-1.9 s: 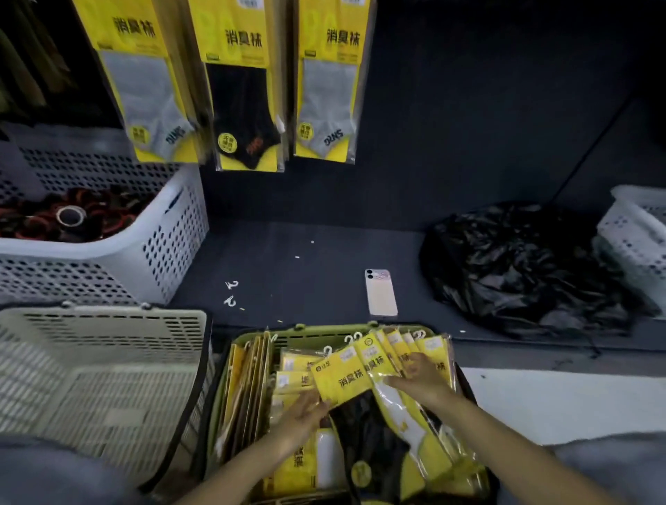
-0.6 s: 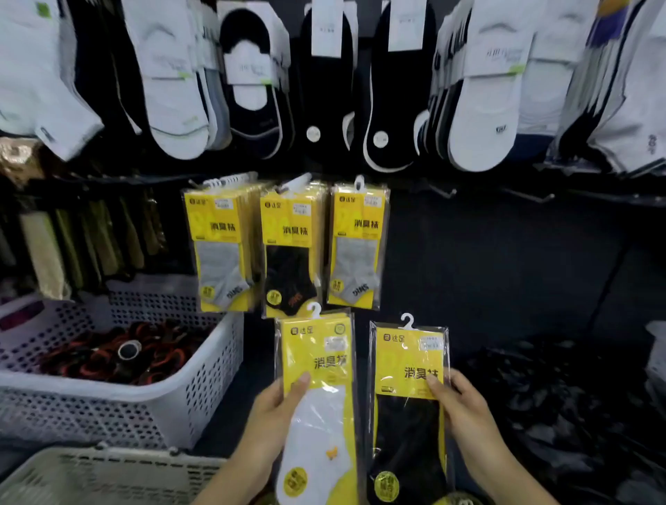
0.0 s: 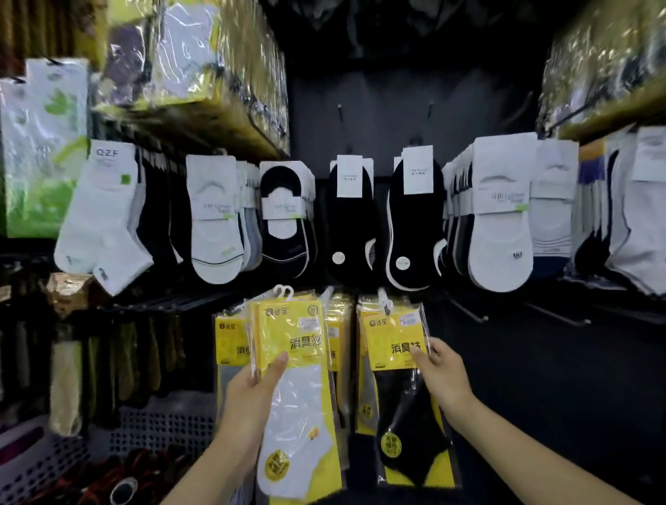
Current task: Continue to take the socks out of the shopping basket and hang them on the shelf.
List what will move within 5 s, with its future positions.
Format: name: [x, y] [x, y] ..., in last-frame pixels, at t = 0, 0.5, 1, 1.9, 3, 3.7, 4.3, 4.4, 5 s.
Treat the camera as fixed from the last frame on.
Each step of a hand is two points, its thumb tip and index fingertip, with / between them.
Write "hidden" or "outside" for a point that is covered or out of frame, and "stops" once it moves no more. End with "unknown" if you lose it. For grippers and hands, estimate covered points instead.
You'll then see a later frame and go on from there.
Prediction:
black sock pack, yellow card: [408, 396] [391, 375] [395, 328] hidden hidden hidden hidden hidden hidden
white sock pack with orange motif: [297, 401] [321, 411] [373, 428] [391, 378] hidden hidden hidden hidden hidden
black sock pack with red logo: hidden hidden [327, 365] [313, 412] [391, 403] [386, 366] stops
left hand: [286, 353]/[292, 358] [311, 365]/[306, 365] [335, 378]/[343, 392] [285, 363]/[296, 370] [363, 374]/[355, 355] outside outside outside outside
right hand: [413, 348]/[407, 351] [411, 361]/[412, 360] [395, 380]/[392, 392] [427, 361]/[430, 373] [403, 353]/[414, 374] outside outside outside outside

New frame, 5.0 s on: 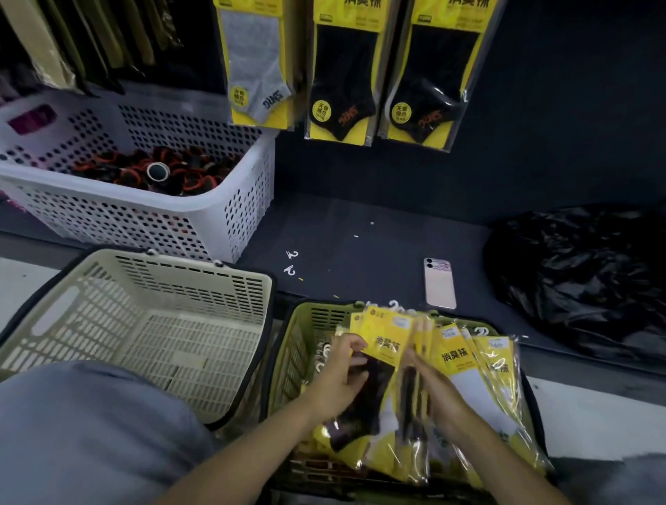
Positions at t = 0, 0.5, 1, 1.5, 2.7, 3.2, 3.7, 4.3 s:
black sock pack, yellow card: [418, 396] [426, 393] [436, 336] [476, 224] [422, 30] [422, 30] [422, 30] hidden
black sock pack with yellow logo: hidden hidden [426, 344] hidden [451, 28] [477, 81] [455, 69] outside
white sock pack with brown logo: [389, 411] [390, 410] [400, 372] [389, 230] [415, 113] [356, 89] [361, 88] [432, 97]
black sock pack with yellow logo: [369, 385] [365, 382] [361, 342] [330, 223] [351, 89] [301, 96] [306, 96] [373, 107]
left hand: [368, 372]/[371, 348] [368, 378]/[350, 352] [376, 344]/[364, 328] [349, 213]/[334, 195] [370, 80]/[350, 73] [311, 68]/[301, 65] [310, 70]/[303, 65] [384, 81]/[373, 71]
right hand: [404, 352]/[396, 358] [404, 360]/[400, 362] [438, 313]/[418, 306] [498, 195]/[483, 188] [449, 4]/[410, 25] [520, 18]/[503, 10] [484, 27]/[482, 44] [451, 41]/[433, 48]

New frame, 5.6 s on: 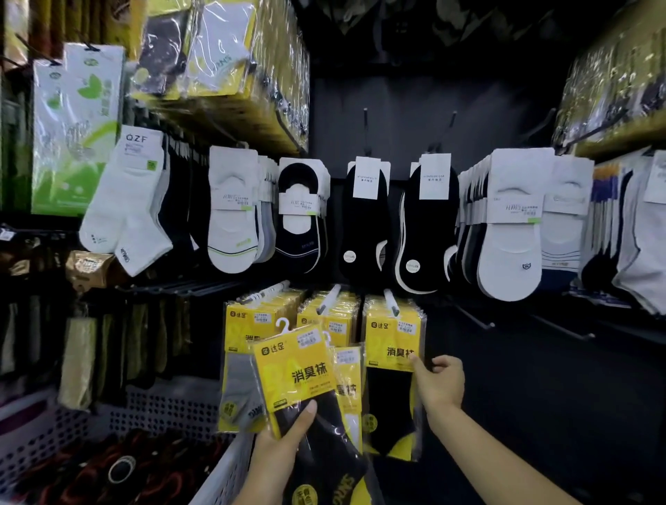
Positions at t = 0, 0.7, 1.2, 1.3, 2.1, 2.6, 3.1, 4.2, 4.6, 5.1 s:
black sock pack, yellow card: [393, 380] [368, 382] [368, 382] [368, 382] hidden hidden hidden hidden hidden hidden
white sock pack with brown logo: [351, 408] [396, 443] [412, 402] [403, 402] hidden hidden hidden hidden hidden hidden
black sock pack with yellow logo: [312, 422] [335, 444] [309, 417] [312, 418] [411, 423] [395, 390] [391, 381] stops
left hand: [315, 401]/[301, 396] [341, 429]/[335, 417] [310, 399]/[306, 392] [315, 400]/[311, 393] [402, 383]/[379, 357] [396, 368]/[365, 342] outside/[358, 471] outside outside outside
right hand: [411, 352]/[430, 359] [410, 390]/[401, 384] [414, 333]/[409, 328] [408, 334]/[405, 332] [425, 361]/[419, 353] [403, 343]/[405, 351] [451, 503]/[450, 493] outside outside outside

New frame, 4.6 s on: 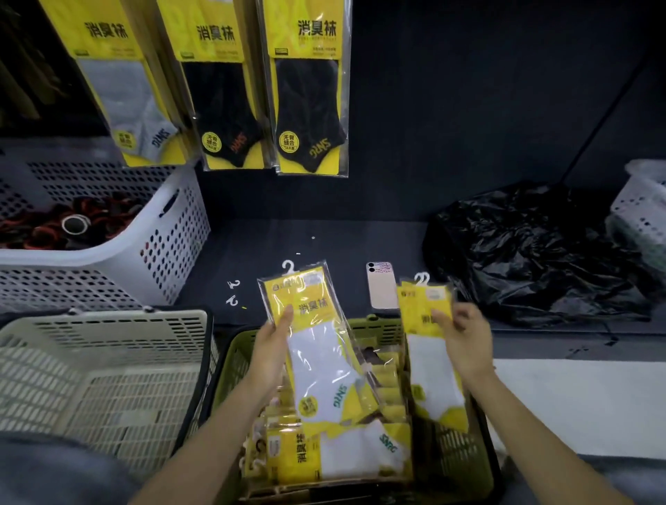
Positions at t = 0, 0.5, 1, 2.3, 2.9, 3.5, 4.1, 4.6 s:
plain white sock pack, yellow card: [433, 356] [373, 358] [427, 275] hidden hidden hidden hidden hidden
black sock pack with red logo: hidden [332, 372] [319, 295] [310, 113] [399, 134] [418, 89] outside outside
white sock pack with green logo: [317, 349] [315, 310] [262, 187] outside outside [269, 6] outside [489, 11]
grey sock pack, yellow card: hidden hidden hidden hidden hidden hidden [293, 49] [325, 114]
left hand: [293, 308]/[305, 315] [315, 267]/[324, 268] [309, 219]/[310, 214] [266, 35]/[257, 23] [289, 24]/[303, 20] [260, 28]/[265, 15] [346, 48]/[330, 42] [285, 24]/[302, 31]
right hand: [432, 312]/[444, 317] [402, 272]/[397, 278] [428, 228]/[416, 227] [413, 35]/[396, 46] [442, 29]/[434, 46] outside [391, 31]/[381, 43] outside

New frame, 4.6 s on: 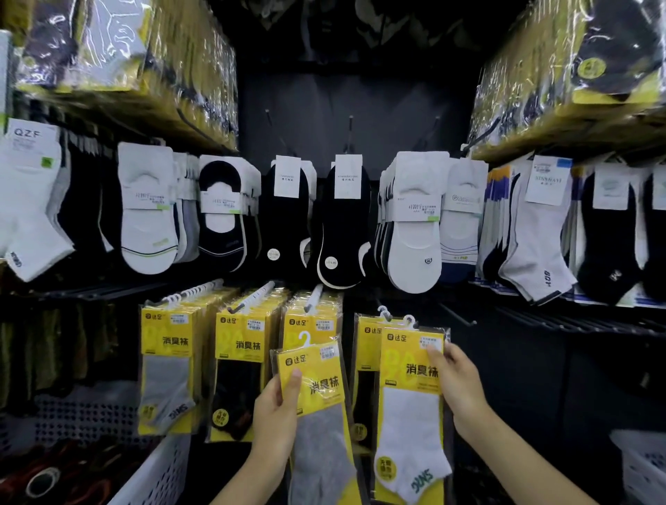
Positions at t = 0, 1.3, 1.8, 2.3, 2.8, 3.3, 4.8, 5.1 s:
white sock pack with green logo: [412, 416] [383, 332] [383, 332] hidden hidden hidden hidden hidden
grey sock pack, yellow card: [317, 429] [383, 438] [390, 421] [386, 415] [385, 372] [372, 346] [370, 339] [370, 339]
left hand: [296, 366]/[306, 368] [380, 373]/[385, 379] [386, 346]/[392, 350] [376, 346]/[383, 346] [369, 322]/[369, 331] [378, 360]/[356, 352] outside outside
right hand: [427, 345]/[421, 344] [395, 344]/[389, 347] [400, 321]/[395, 327] [392, 320]/[386, 325] [394, 357]/[392, 372] [399, 358]/[405, 364] outside outside

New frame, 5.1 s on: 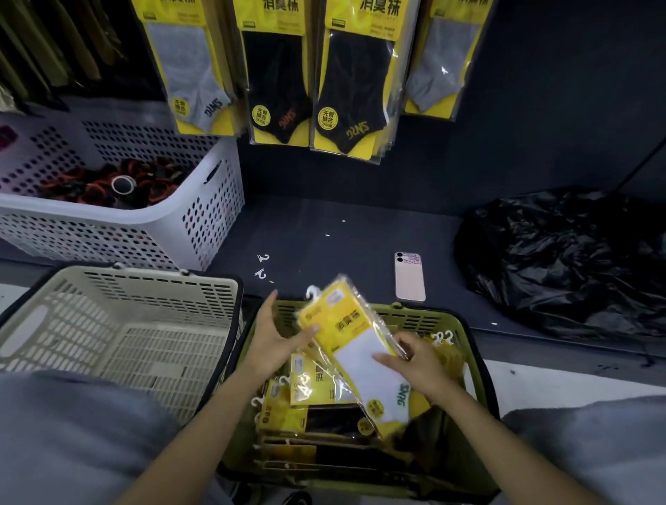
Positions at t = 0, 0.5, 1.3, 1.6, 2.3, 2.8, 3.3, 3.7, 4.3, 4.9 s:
white sock pack with green logo: [361, 356] [350, 271] outside outside hidden hidden hidden hidden hidden hidden
black sock pack with black hook: hidden [315, 292] outside outside outside outside outside outside outside hidden
black sock pack, yellow card: hidden hidden hidden hidden hidden [339, 37] [300, 30] [336, 40] [367, 110] [362, 114]
left hand: [318, 327]/[281, 293] [344, 282]/[348, 279] [338, 0]/[349, 12] outside [378, 67]/[379, 76] [368, 43]/[378, 61] [328, 30]/[337, 62] [373, 55]/[360, 57] [352, 44]/[355, 48] [350, 48]/[354, 44]
right hand: [372, 356]/[386, 357] [372, 281]/[383, 258] [568, 45]/[559, 45] [532, 13]/[526, 14] [462, 67]/[447, 72] [527, 60]/[511, 66] outside [504, 48]/[493, 60] [557, 13]/outside [514, 14]/[518, 31]

